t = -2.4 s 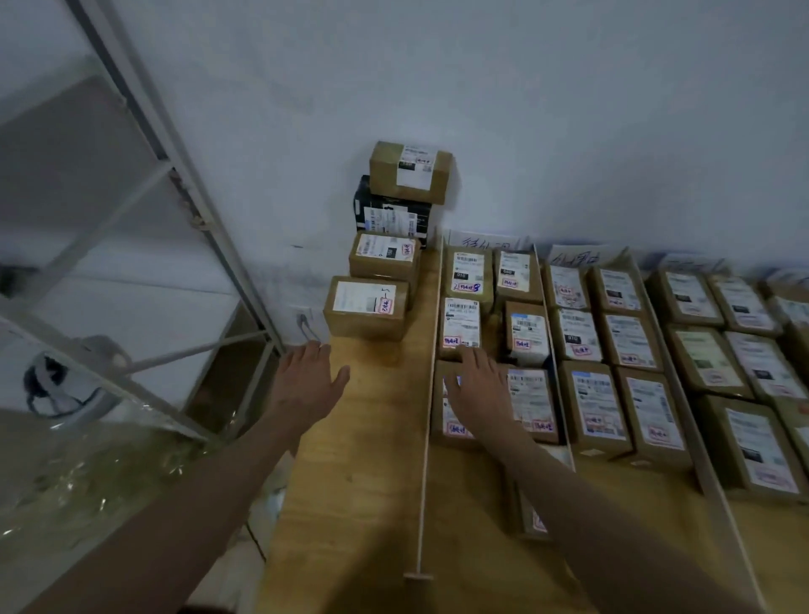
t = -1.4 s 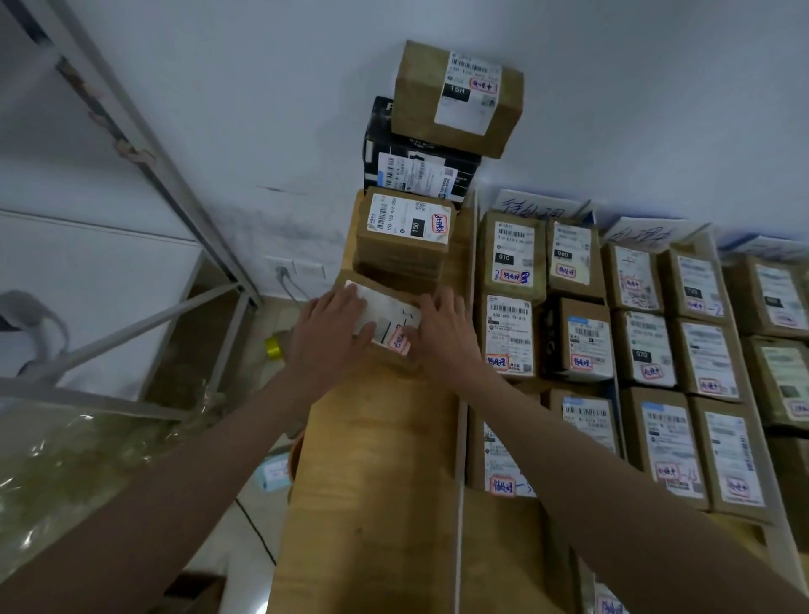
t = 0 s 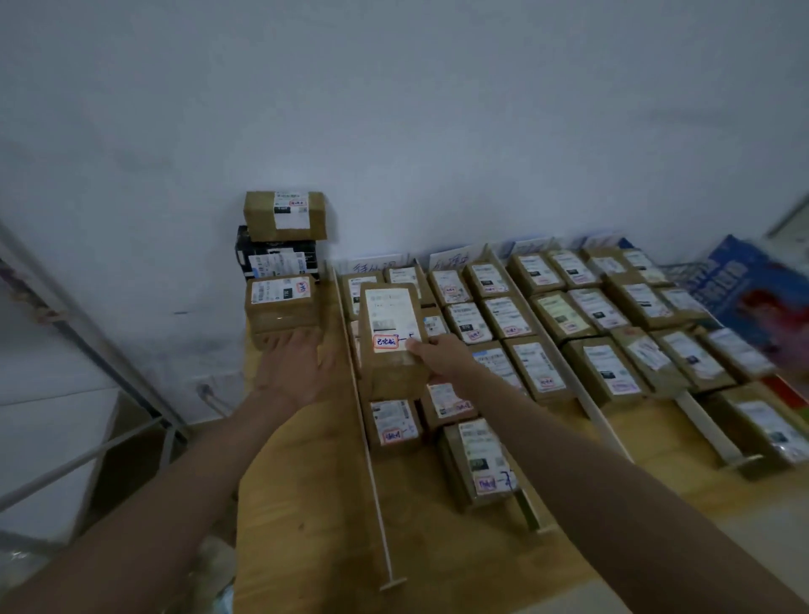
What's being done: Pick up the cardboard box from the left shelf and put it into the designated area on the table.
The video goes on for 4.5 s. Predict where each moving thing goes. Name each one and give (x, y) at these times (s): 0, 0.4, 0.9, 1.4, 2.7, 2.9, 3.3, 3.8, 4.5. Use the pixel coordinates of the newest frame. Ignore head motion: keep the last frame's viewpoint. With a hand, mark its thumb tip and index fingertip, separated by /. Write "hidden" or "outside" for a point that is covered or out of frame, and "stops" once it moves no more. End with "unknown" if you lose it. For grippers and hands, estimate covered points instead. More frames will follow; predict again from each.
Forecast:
brown cardboard box with white label marked -5: (392, 337) (550, 385) (727, 457) (744, 445) (666, 436) stops
left hand: (331, 351)/(320, 339) (472, 392)/(452, 370) (640, 453)/(604, 423) (659, 425)/(631, 413) (638, 460)/(605, 448) (641, 458)/(608, 446) (655, 428)/(620, 414) (631, 379)/(594, 358) (449, 503)/(406, 483)
right hand: (408, 340)/(415, 351) (570, 392)/(571, 399) (757, 466)/(748, 473) (777, 461)/(766, 463) (703, 449)/(692, 445) (702, 448)/(692, 442) (718, 406)/(706, 403) (704, 335)/(684, 315) (541, 435)/(528, 401)

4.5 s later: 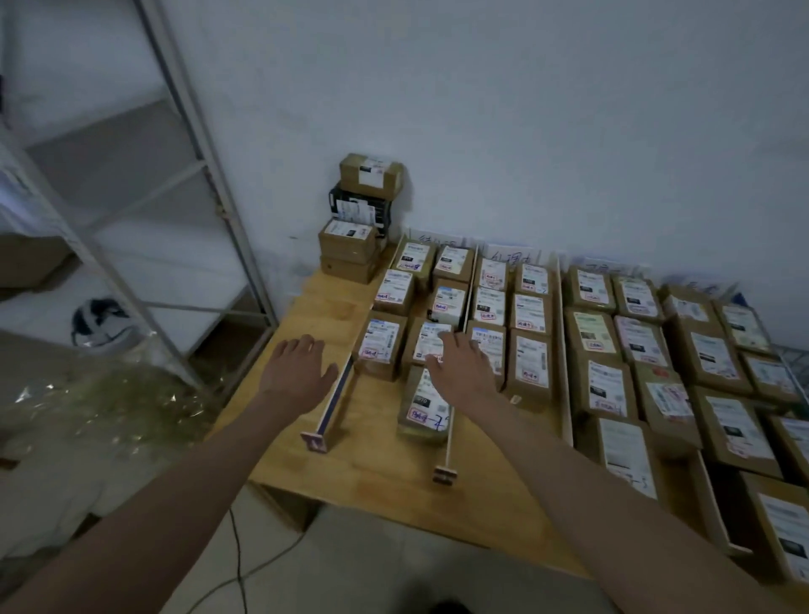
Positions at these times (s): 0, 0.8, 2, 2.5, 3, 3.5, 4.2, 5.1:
brown cardboard box with white 150 label: (348, 239) (348, 239) (333, 247) (340, 249) (357, 307) (371, 382) (368, 408) (372, 409)
left hand: (336, 362)/(321, 343) (285, 281)/(276, 277) (321, 221)/(317, 214) (291, 239)/(287, 235) (279, 303)/(280, 294) (290, 352)/(294, 340) (280, 383)/(281, 371) (272, 295)/(270, 283)
right hand: (430, 354)/(442, 334) (354, 269)/(365, 261) (335, 240)/(343, 251) (340, 242)/(348, 256) (346, 305)/(356, 317) (362, 385)/(371, 396) (364, 410)/(367, 423) (355, 297)/(368, 281)

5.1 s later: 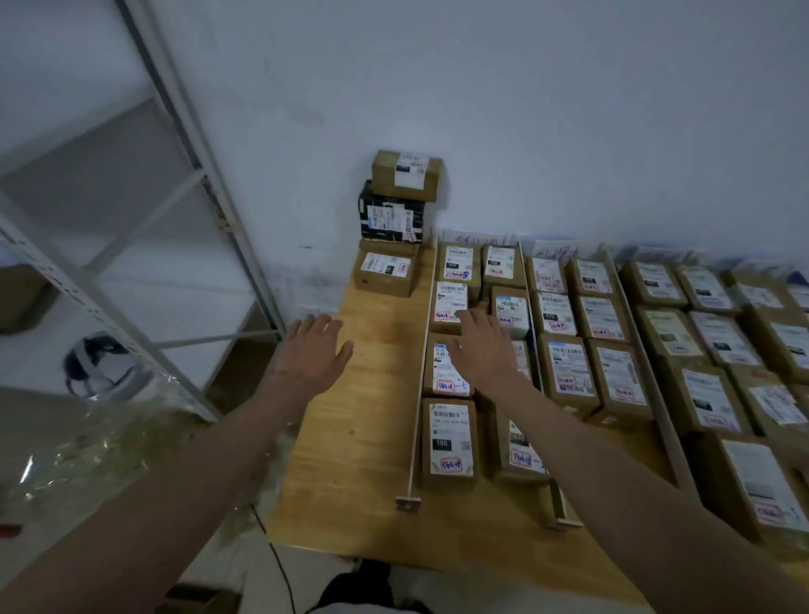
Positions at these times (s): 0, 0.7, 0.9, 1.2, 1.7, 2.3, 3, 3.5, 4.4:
long taped cardboard box with crosswise label: (406, 175) (406, 175) (406, 175) (405, 172) (389, 181) (417, 232) (523, 289) (608, 401) (573, 451)
left hand: (350, 342)/(339, 324) (355, 210)/(347, 201) (372, 182)/(364, 171) (387, 173)/(364, 155) (370, 160)/(358, 154) (387, 201)/(381, 192) (445, 289)/(436, 275) (521, 390)/(505, 370) (528, 432)/(510, 408)
right hand: (452, 335)/(459, 312) (427, 220)/(437, 208) (431, 192)/(442, 179) (431, 188)/(440, 176) (418, 177)/(430, 183) (425, 224)/(429, 242) (531, 295)/(532, 312) (627, 419)/(628, 429) (597, 474)/(592, 481)

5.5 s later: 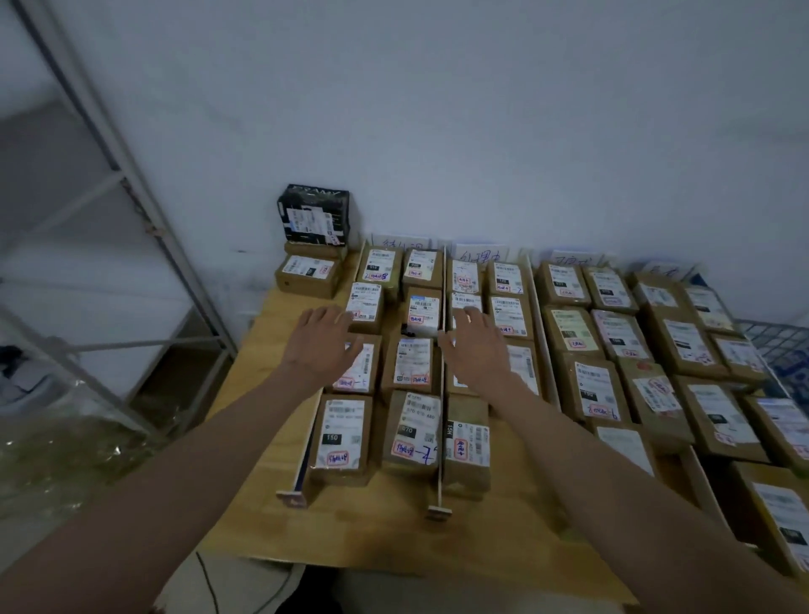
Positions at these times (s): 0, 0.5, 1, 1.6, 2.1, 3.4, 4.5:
small brown cardboard box with white 15H label: (308, 272) (308, 272) (308, 272) (308, 271) (299, 295) (274, 297) (467, 376)
left hand: (360, 335)/(350, 317) (269, 290)/(257, 274) (261, 275)/(256, 264) (285, 278)/(283, 265) (288, 286)/(275, 286) (257, 288)/(251, 300) (464, 379)/(447, 385)
right hand: (442, 329)/(454, 309) (350, 280)/(365, 265) (315, 269)/(326, 262) (315, 279)/(319, 265) (280, 315)/(283, 298) (280, 290)/(290, 306) (580, 441)/(595, 423)

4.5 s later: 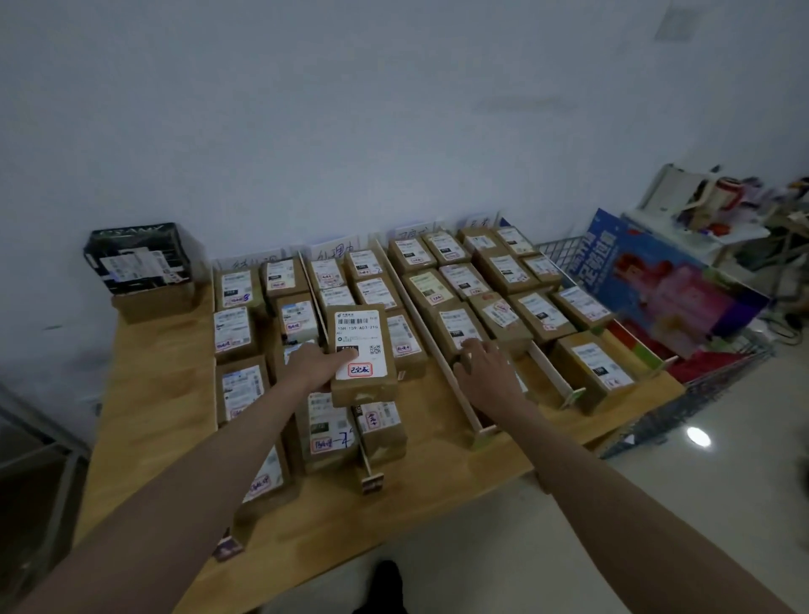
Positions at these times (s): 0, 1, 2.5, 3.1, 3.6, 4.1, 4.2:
small brown cardboard box with white 15H label: (360, 353) (461, 310) (541, 367) (544, 367) (545, 372) (537, 369) (537, 369)
left hand: (356, 353)/(345, 366) (461, 304)/(450, 316) (544, 355)/(536, 363) (543, 350)/(538, 356) (547, 351)/(546, 355) (532, 343)/(525, 345) (526, 329)/(511, 329)
right hand: (458, 362)/(465, 345) (533, 305)/(536, 288) (597, 317)/(588, 305) (565, 346)/(549, 331) (560, 351)/(548, 338) (571, 338)/(558, 328) (571, 322)/(558, 311)

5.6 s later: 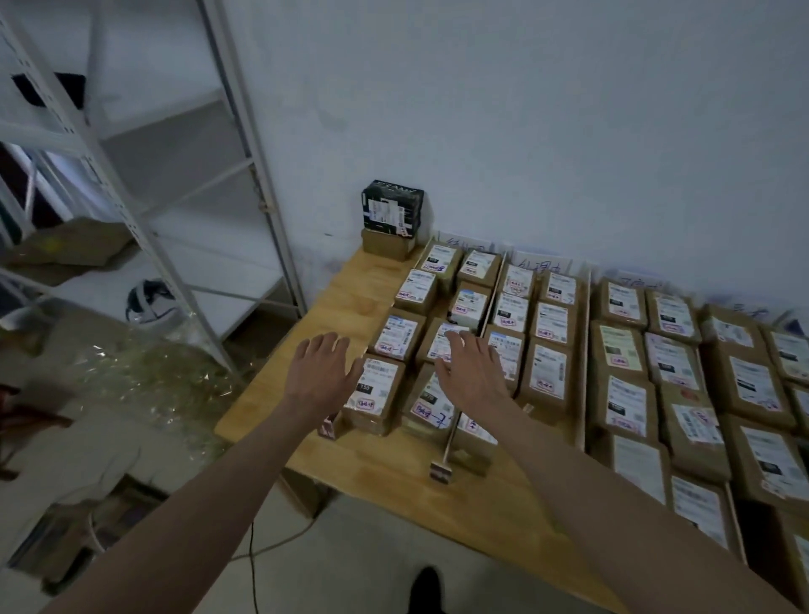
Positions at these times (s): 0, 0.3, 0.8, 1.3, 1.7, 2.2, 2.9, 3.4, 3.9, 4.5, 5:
black PRAMY box: (392, 209) (392, 209) (392, 209) (392, 209) (394, 207) (374, 238) (385, 261) (431, 302) (522, 393) (538, 449) (536, 439)
left hand: (359, 357)/(345, 339) (336, 319)/(325, 305) (325, 264)/(318, 258) (353, 202)/(350, 198) (372, 198)/(368, 199) (364, 206)/(370, 191) (340, 236)/(341, 230) (363, 279)/(366, 272) (435, 348)/(437, 335) (473, 406)/(468, 391) (477, 415)/(467, 402)
right hand: (441, 355)/(450, 331) (409, 317)/(420, 301) (389, 267)/(401, 254) (398, 219)/(408, 215) (397, 211)/(409, 203) (370, 232)/(384, 233) (379, 251)/(385, 267) (428, 293)/(434, 320) (523, 395)/(534, 422) (547, 455)/(550, 471) (553, 446)/(559, 470)

